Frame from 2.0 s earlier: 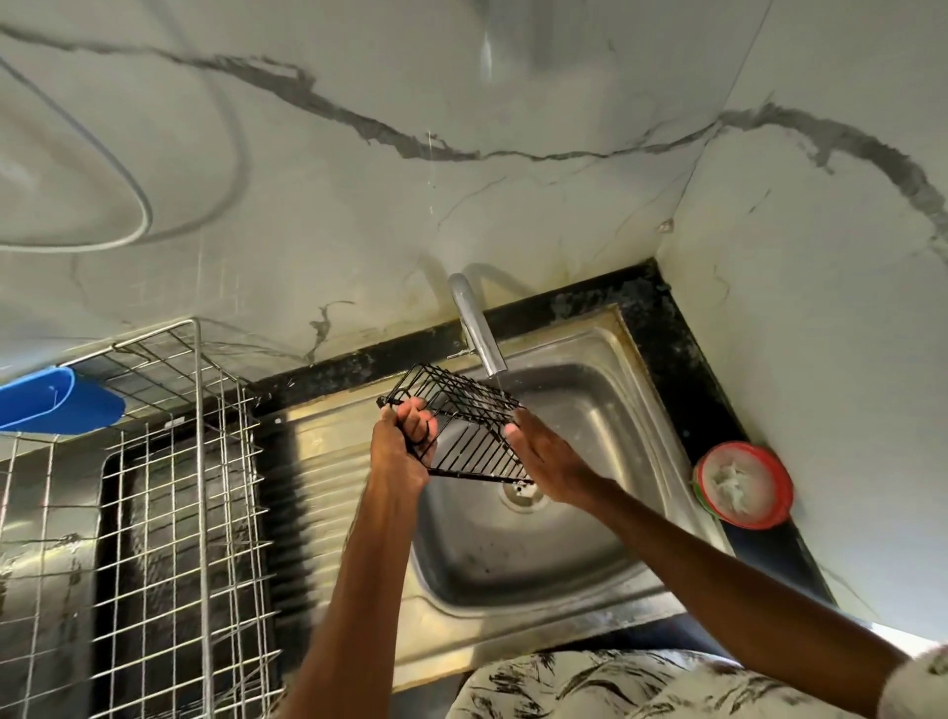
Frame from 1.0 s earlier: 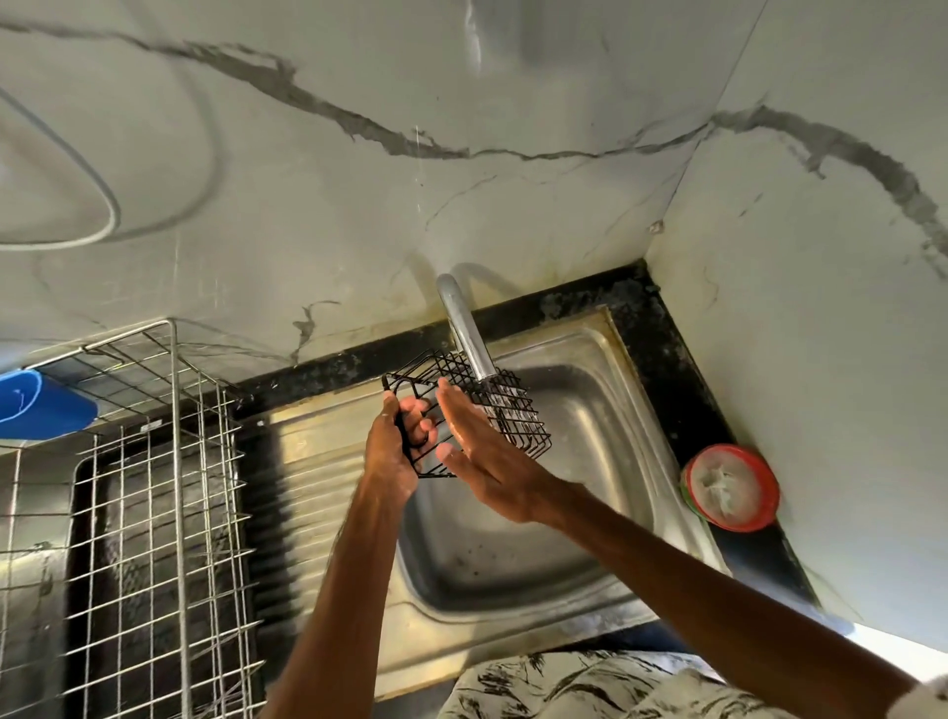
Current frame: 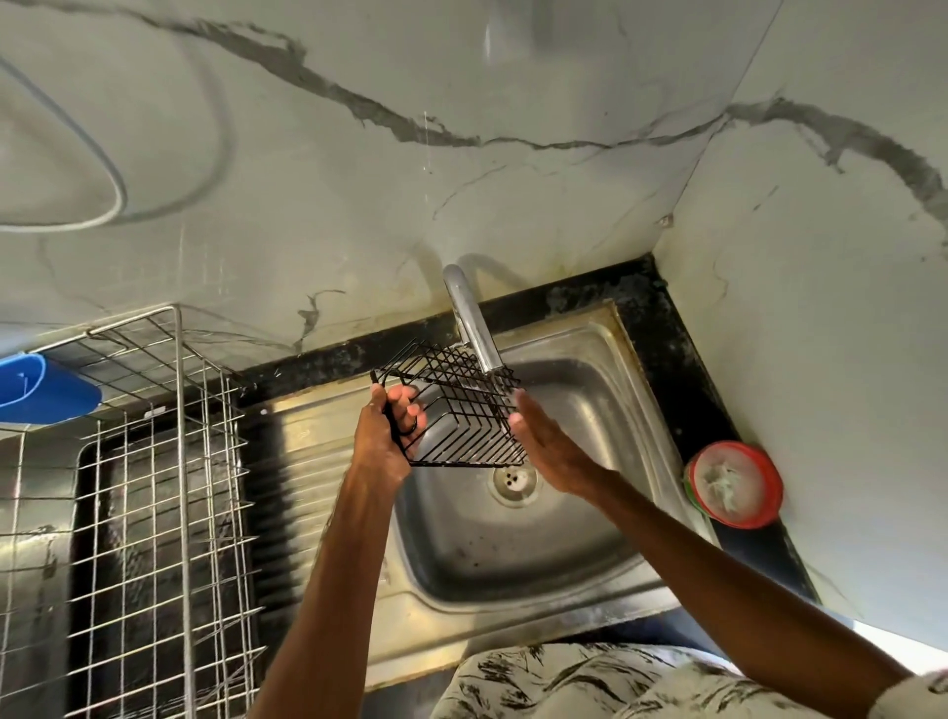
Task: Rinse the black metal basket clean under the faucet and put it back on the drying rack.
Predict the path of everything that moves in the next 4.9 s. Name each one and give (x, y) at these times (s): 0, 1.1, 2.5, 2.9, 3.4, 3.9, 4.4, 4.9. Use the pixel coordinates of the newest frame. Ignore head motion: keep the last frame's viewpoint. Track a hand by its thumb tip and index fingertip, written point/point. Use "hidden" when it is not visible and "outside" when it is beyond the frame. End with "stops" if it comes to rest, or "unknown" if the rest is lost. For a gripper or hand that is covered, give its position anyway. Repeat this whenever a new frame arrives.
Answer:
left hand: (380, 388)/(403, 394) (391, 384)/(425, 368) (420, 388)/(434, 365) (405, 393)/(414, 365) (395, 399)/(400, 376) (386, 390)/(411, 386) (385, 386)/(414, 390) (381, 395)/(407, 401)
right hand: (511, 416)/(516, 388) (468, 393)/(469, 374) (479, 416)/(489, 371) (467, 395)/(469, 366) (486, 394)/(472, 387) (497, 390)/(487, 383) (458, 359)/(458, 376) (482, 402)/(484, 377)

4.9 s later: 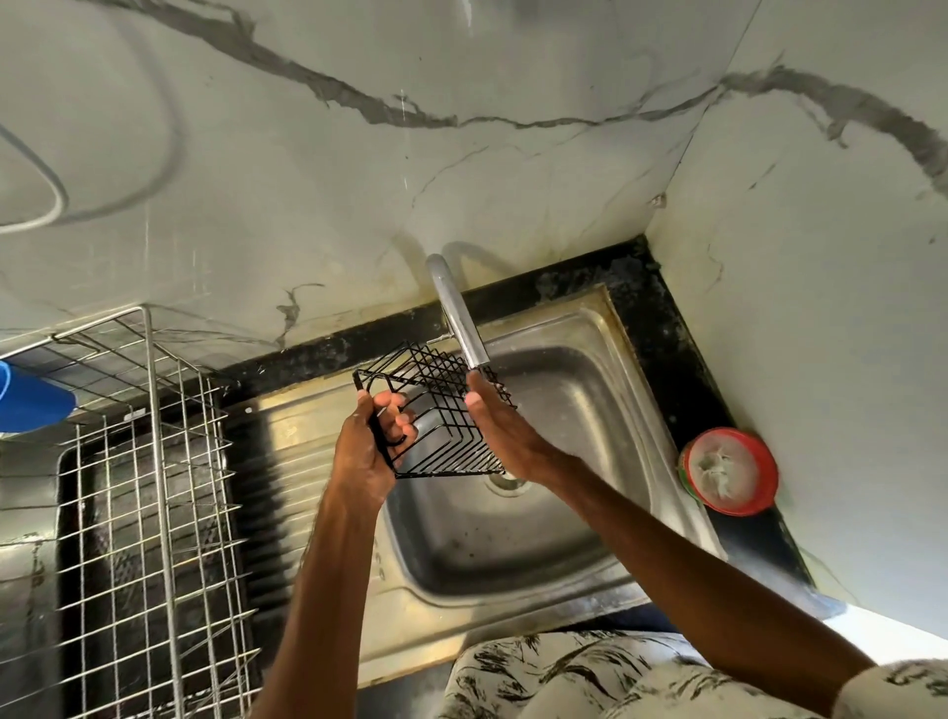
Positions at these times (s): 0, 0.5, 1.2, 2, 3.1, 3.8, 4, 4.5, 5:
black wire basket: (437, 414) (429, 415) (446, 413) (462, 420) (452, 405) (453, 404) (446, 406) (444, 417) (436, 428)
left hand: (365, 393)/(392, 399) (346, 398)/(364, 405) (386, 386)/(398, 399) (451, 407)/(415, 433) (438, 374)/(393, 412) (425, 365)/(395, 394) (422, 370)/(391, 394) (411, 381)/(382, 407) (425, 445)/(359, 423)
right hand: (470, 398)/(472, 370) (492, 386)/(485, 391) (495, 404)/(500, 395) (504, 373)/(513, 356) (441, 423)/(437, 376) (460, 436)/(466, 383) (494, 421)/(511, 385) (507, 406)/(506, 411) (464, 392)/(480, 369)

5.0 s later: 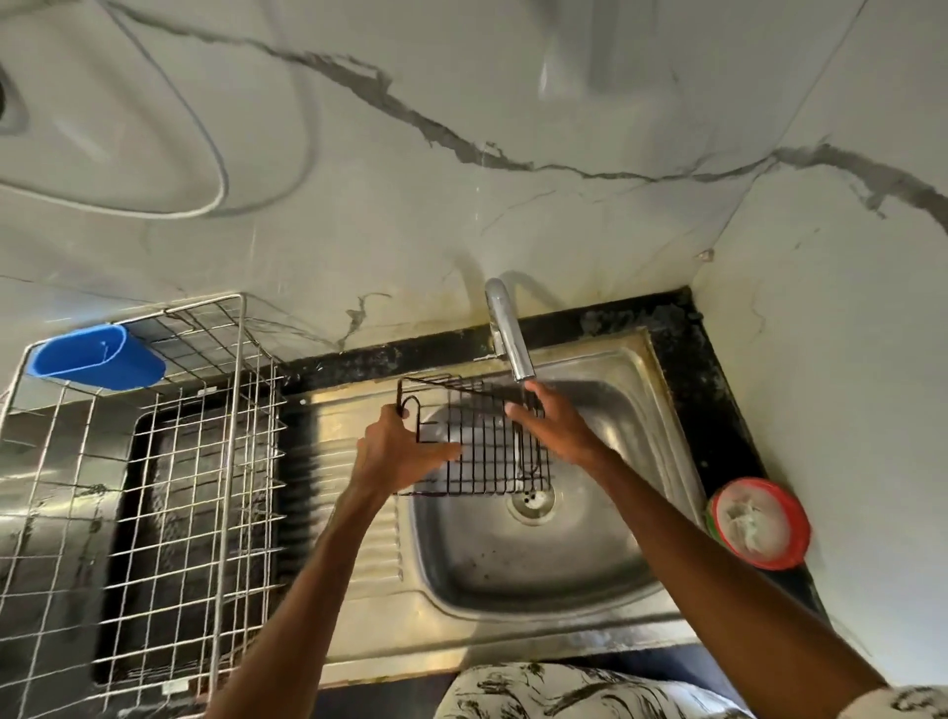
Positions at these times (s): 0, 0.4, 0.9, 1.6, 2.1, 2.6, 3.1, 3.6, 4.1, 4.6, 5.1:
black wire basket: (474, 436) (510, 483) (532, 461) (535, 455) (540, 451) (545, 463) (517, 455) (516, 444) (510, 433) (505, 434) (510, 428)
left hand: (465, 446)/(406, 421) (480, 523)/(467, 430) (473, 467)/(452, 425) (536, 432)/(486, 418) (545, 453)/(529, 421) (550, 457)/(512, 377) (523, 447)/(492, 392) (490, 410)/(467, 430) (492, 410)/(475, 438) (486, 411)/(465, 442) (491, 403)/(474, 429)
right hand: (505, 406)/(520, 389) (542, 460)/(547, 443) (549, 456)/(576, 420) (555, 447)/(569, 441) (548, 407)/(546, 406) (521, 389)/(524, 391) (537, 413)/(533, 408) (525, 397)/(521, 393) (527, 422)/(529, 390) (524, 412)/(534, 389) (524, 398)/(522, 386)

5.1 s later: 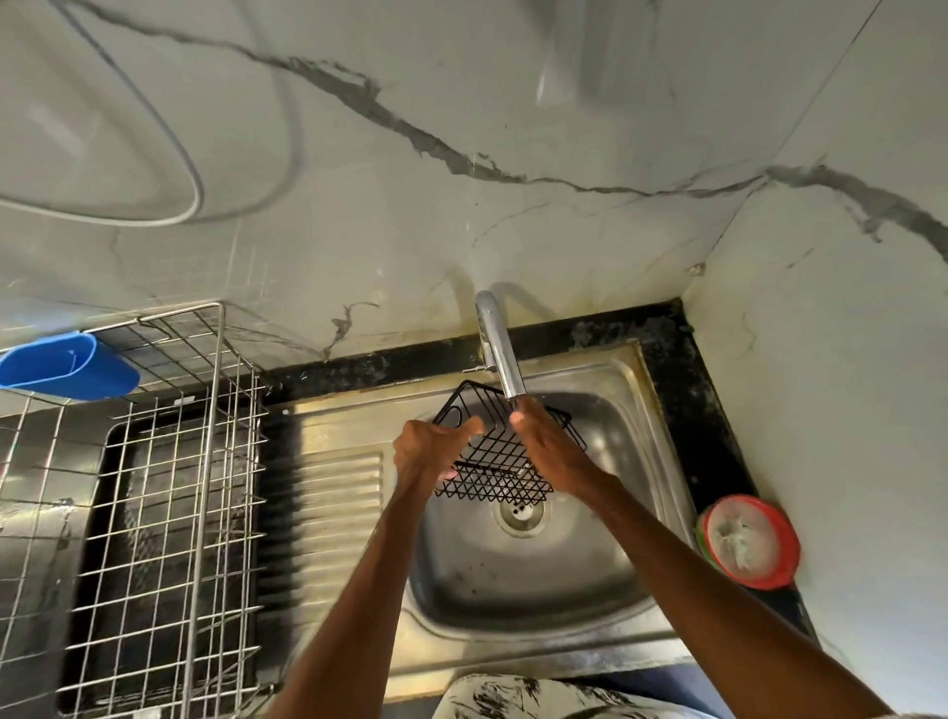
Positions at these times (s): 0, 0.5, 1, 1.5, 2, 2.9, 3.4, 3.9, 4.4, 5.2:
black wire basket: (499, 445) (488, 462) (483, 445) (476, 456) (480, 472) (476, 470) (460, 484) (469, 468) (509, 466) (509, 466)
left hand: (480, 419)/(463, 444) (458, 440)/(439, 468) (450, 436)/(440, 456) (440, 456)/(436, 475) (445, 481)/(439, 496) (440, 471)/(439, 492) (432, 505)/(428, 515) (401, 497)/(410, 508) (517, 422)/(492, 420) (495, 434)/(480, 439)
right hand: (514, 414)/(512, 400) (481, 438)/(475, 407) (478, 418)/(476, 389) (457, 445)/(466, 401) (515, 409)/(523, 400) (464, 462)/(472, 422) (509, 421)/(515, 402) (511, 426)/(527, 418) (491, 445)/(533, 408) (459, 449)/(477, 392)

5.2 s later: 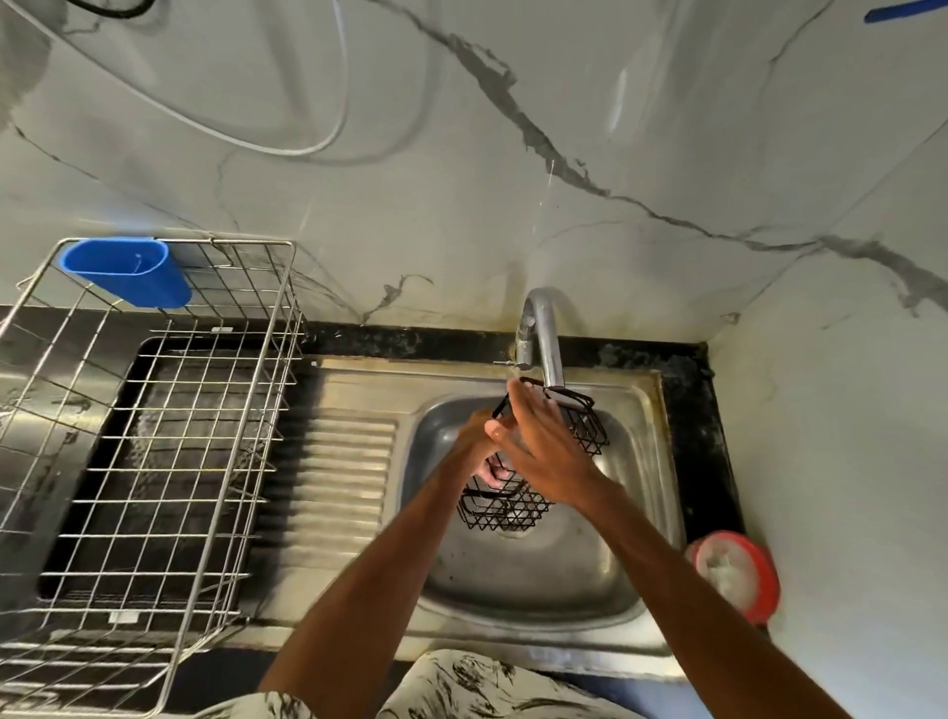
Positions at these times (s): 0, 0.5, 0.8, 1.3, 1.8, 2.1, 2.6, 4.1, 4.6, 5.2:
black wire basket: (524, 457) (508, 476) (497, 464) (502, 461) (495, 447) (495, 450) (505, 451) (553, 451) (554, 451) (530, 446)
left hand: (519, 423)/(501, 427) (515, 430)/(496, 453) (513, 414)/(495, 429) (494, 415)/(485, 431) (469, 406)/(467, 409) (477, 425)/(468, 410) (498, 399)/(492, 416) (506, 427)/(482, 421) (534, 437)/(515, 436) (533, 423)/(499, 438)
right hand: (492, 423)/(516, 377) (515, 413)/(525, 381) (518, 404)/(527, 382) (557, 398)/(544, 420) (495, 426)/(526, 374) (517, 417)/(537, 376) (490, 423)/(512, 372) (522, 444)/(532, 437) (528, 453)/(539, 437) (553, 408)/(564, 395)

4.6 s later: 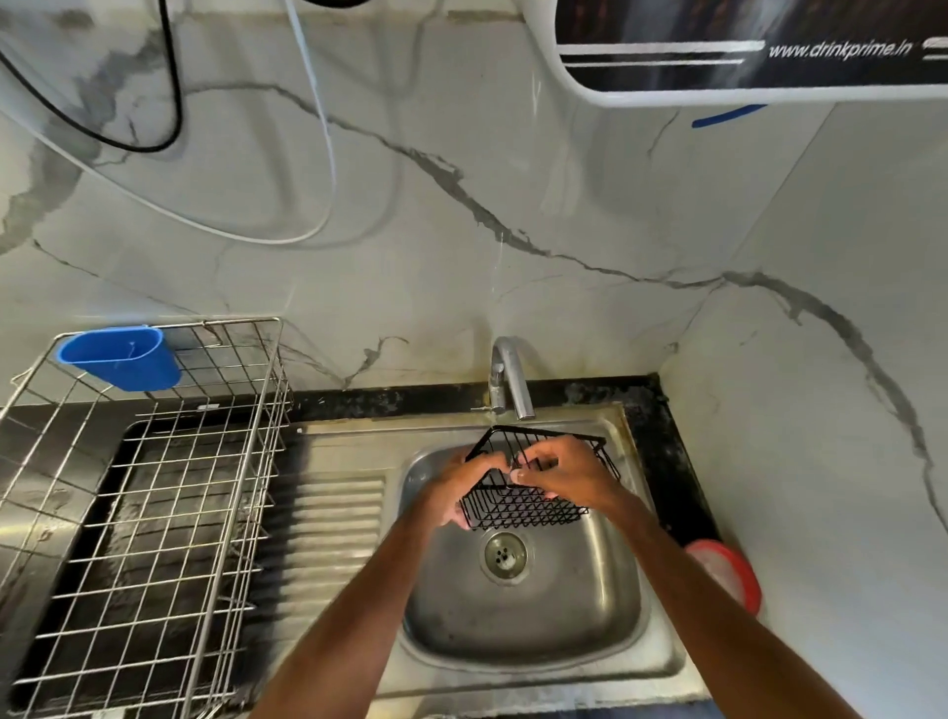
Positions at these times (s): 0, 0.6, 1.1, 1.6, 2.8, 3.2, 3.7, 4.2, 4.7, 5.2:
black wire basket: (533, 477) (512, 477) (496, 483) (489, 490) (501, 475) (501, 476) (494, 469) (487, 473) (472, 484) (469, 483)
left hand: (513, 466)/(497, 469) (512, 454)/(483, 475) (488, 455)/(464, 473) (492, 458)/(431, 471) (497, 437)/(459, 475) (507, 428)/(464, 470) (499, 424)/(450, 471) (483, 434)/(442, 481) (456, 458)/(430, 490) (452, 465)/(426, 493)
right hand: (510, 480)/(519, 467) (527, 439)/(537, 430) (524, 434)/(531, 440) (518, 446)/(531, 444) (520, 432)/(510, 439) (517, 442)/(509, 421) (533, 440)/(530, 436) (513, 451)/(519, 434) (494, 448)/(497, 441) (519, 450)/(514, 441)

